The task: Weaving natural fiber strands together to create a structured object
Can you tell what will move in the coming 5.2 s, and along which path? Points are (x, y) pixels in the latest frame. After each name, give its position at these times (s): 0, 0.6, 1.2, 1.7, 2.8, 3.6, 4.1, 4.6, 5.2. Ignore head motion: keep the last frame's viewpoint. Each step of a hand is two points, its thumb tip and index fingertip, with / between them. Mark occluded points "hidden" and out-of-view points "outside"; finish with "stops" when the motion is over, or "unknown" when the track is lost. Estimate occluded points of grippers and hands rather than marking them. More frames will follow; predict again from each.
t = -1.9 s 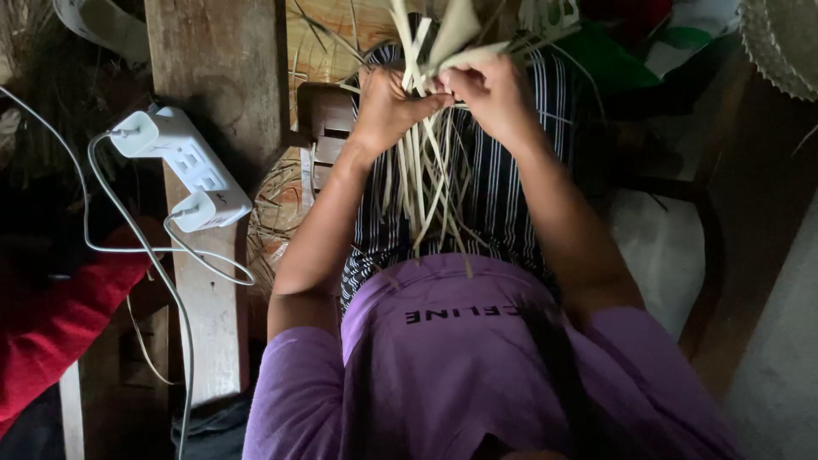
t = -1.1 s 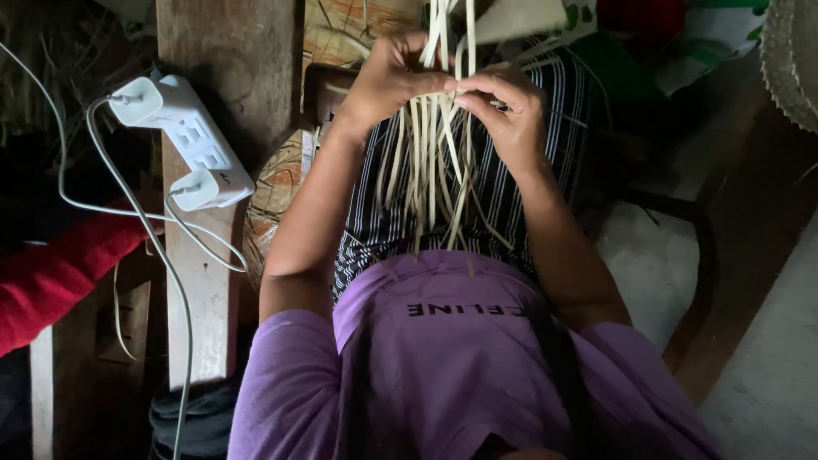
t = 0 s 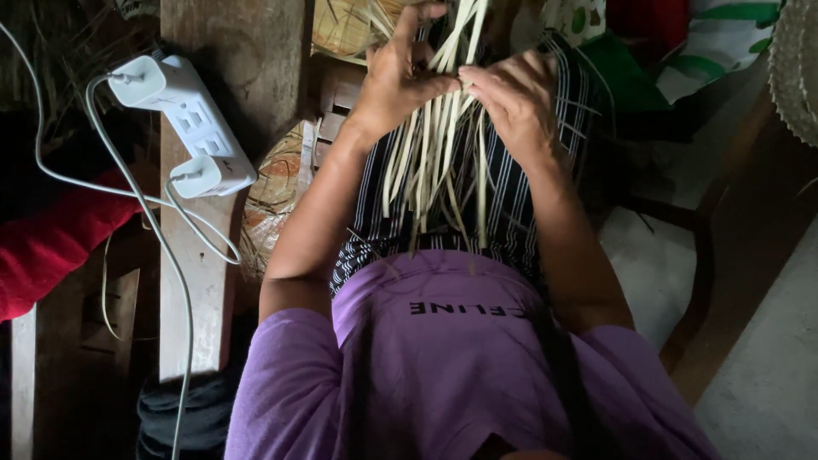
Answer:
pale woven fiber strip bundle: (446, 102) (442, 102) (437, 102) (439, 92) (429, 100) (430, 105) (435, 101) stops
left hand: (457, 84)/(442, 14) (439, 84)/(448, 55) (427, 82)/(425, 75) (416, 77)/(420, 82) (422, 80)/(422, 86) (421, 88)/(422, 92) (433, 92)/(419, 94) (433, 88)/(429, 83) (422, 77)/(410, 92)
right hand: (469, 83)/(469, 69) (454, 94)/(462, 81) (450, 87)/(456, 86) (453, 77)/(452, 75) (439, 95)/(436, 79) (421, 100)/(425, 88) (440, 73)/(442, 68) (426, 69)/(425, 63) (424, 97)/(424, 95)

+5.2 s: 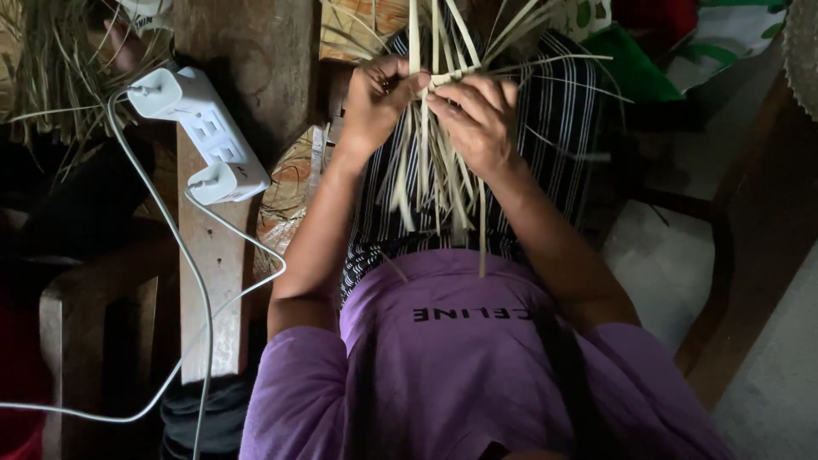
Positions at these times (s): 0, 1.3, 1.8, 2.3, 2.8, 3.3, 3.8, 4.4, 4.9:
left hand: (428, 78)/(417, 93) (435, 82)/(441, 80) (424, 72)/(431, 86) (435, 70)/(438, 75) (448, 87)/(450, 72) (426, 75)/(414, 90) (420, 87)/(412, 72) (418, 79)/(414, 76) (423, 75)/(420, 66)
right hand: (430, 98)/(430, 96) (421, 62)/(440, 69) (427, 110)/(433, 98) (453, 83)/(449, 78) (443, 67)/(451, 60) (434, 65)/(452, 67) (428, 64)/(450, 64) (421, 72)/(418, 59) (429, 85)/(434, 90)

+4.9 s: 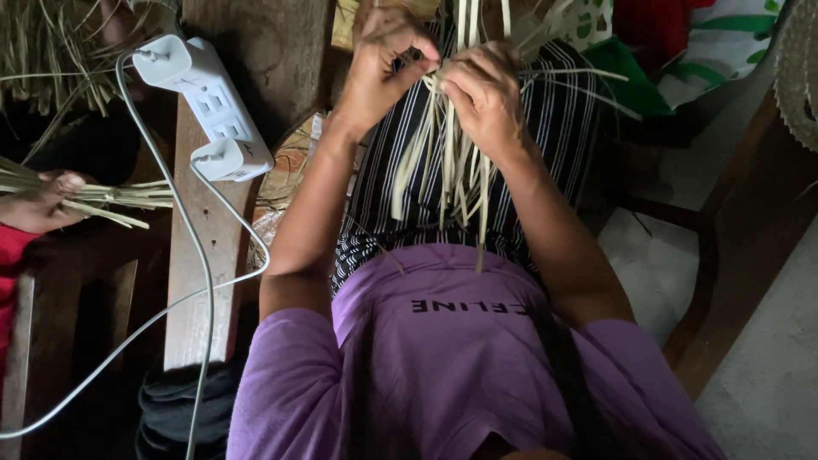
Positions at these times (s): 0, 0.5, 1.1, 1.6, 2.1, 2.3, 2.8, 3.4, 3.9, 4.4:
pale woven fiber strip bundle: (447, 95) (453, 97) (456, 87) (461, 89) (463, 85) (468, 88) (476, 85) (479, 87) (476, 81) (486, 87)
left hand: (437, 65)/(435, 55) (436, 77)/(441, 77) (428, 64)/(435, 71) (445, 79)/(445, 78) (430, 71)/(429, 69) (431, 67)/(428, 68) (461, 87)/(467, 59) (468, 77)/(460, 69) (458, 96)/(389, 65) (475, 124)/(442, 77)
right hand: (441, 76)/(446, 81) (438, 89)/(440, 86) (446, 94)/(451, 91) (450, 94)/(451, 99) (517, 80)/(519, 94) (462, 108)/(501, 90) (458, 106)/(491, 92) (462, 109)/(486, 100) (468, 109)/(501, 90) (458, 118)/(454, 87)

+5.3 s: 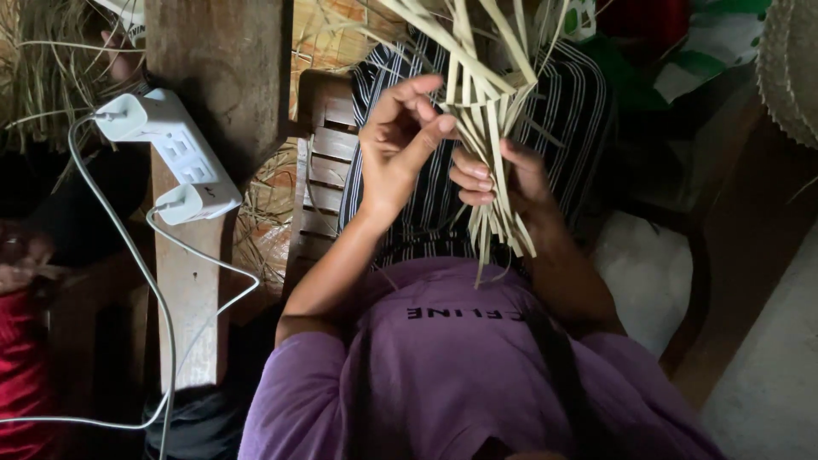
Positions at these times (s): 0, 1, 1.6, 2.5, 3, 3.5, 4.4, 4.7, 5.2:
pale woven fiber strip bundle: (487, 118) (485, 120) (443, 108) (434, 106) (430, 105) (425, 108) (395, 108) (408, 108) (404, 97)
left hand: (448, 121)/(436, 81) (473, 122)/(438, 92) (404, 105)/(372, 107) (406, 99)/(383, 92) (422, 100)/(341, 92) (433, 92)/(380, 77) (430, 132)/(406, 105) (427, 127)/(403, 99) (432, 127)/(404, 91)
right hand: (502, 146)/(458, 141) (470, 152)/(477, 171) (416, 161)/(421, 134) (412, 161)/(425, 113) (412, 163)/(424, 123) (406, 171)/(424, 119) (398, 192)/(424, 130) (440, 126)/(441, 101) (392, 60)/(414, 71)

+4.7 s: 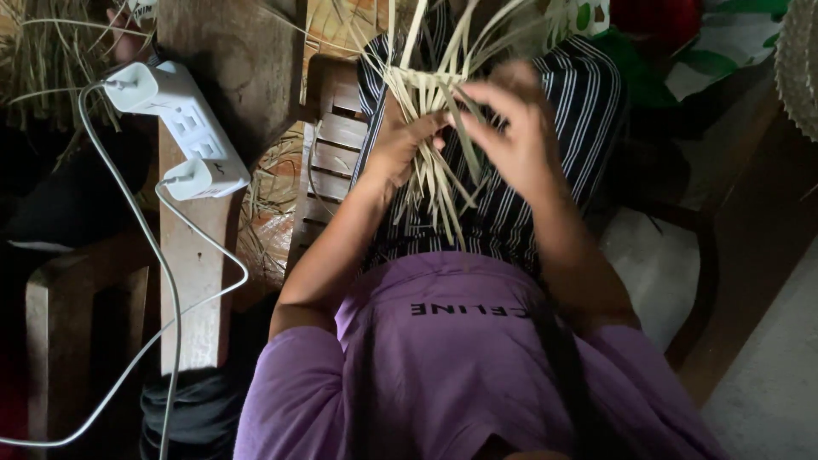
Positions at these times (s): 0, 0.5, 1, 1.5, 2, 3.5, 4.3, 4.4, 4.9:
pale woven fiber strip bundle: (424, 97) (420, 86) (422, 76) (424, 71) (421, 71) (453, 89) (454, 108) (441, 118) (432, 115)
left hand: (442, 117)/(417, 89) (446, 118)/(418, 81) (443, 104)/(437, 94) (449, 108)/(451, 91) (443, 105)/(440, 81) (470, 197)/(462, 162) (472, 141)/(417, 18) (451, 90)/(378, 20) (394, 126)/(382, 125)
right hand: (458, 115)/(460, 90) (411, 48)/(432, 60) (403, 129)/(417, 69) (412, 141)/(435, 71) (412, 135)/(428, 68) (424, 131)/(426, 135) (430, 161)/(427, 142) (432, 164)/(440, 120) (415, 164)/(420, 142)

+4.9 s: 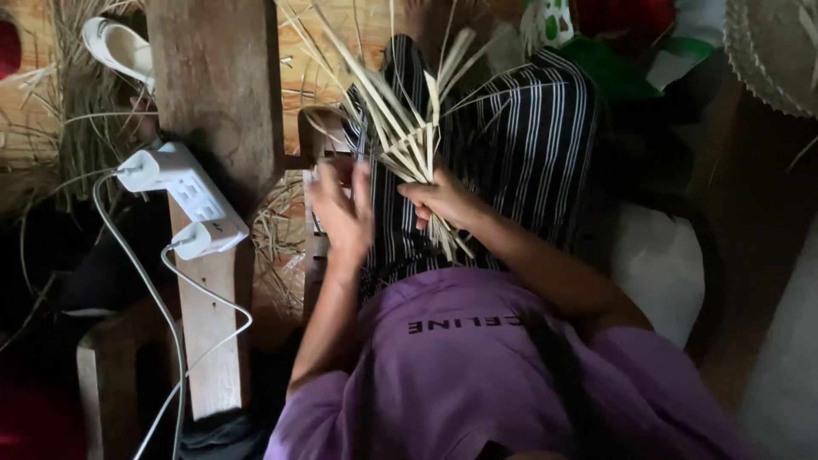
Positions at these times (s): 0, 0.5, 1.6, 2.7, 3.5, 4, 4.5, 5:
pale woven fiber strip bundle: (410, 143) (409, 140) (406, 149) (398, 148) (391, 148) stops
left hand: (368, 161)/(358, 162) (481, 213)/(491, 198) (407, 178)/(400, 165) (404, 140)/(398, 137) (372, 150)/(362, 129) (362, 147)/(351, 126) (357, 141)/(355, 127) (376, 139)/(358, 133)
right hand: (401, 191)/(404, 169) (401, 177)/(403, 166) (406, 196)/(403, 155) (415, 128)/(420, 129) (417, 130)/(416, 126) (418, 130)/(420, 122) (415, 131)/(413, 121) (411, 131)/(411, 121)

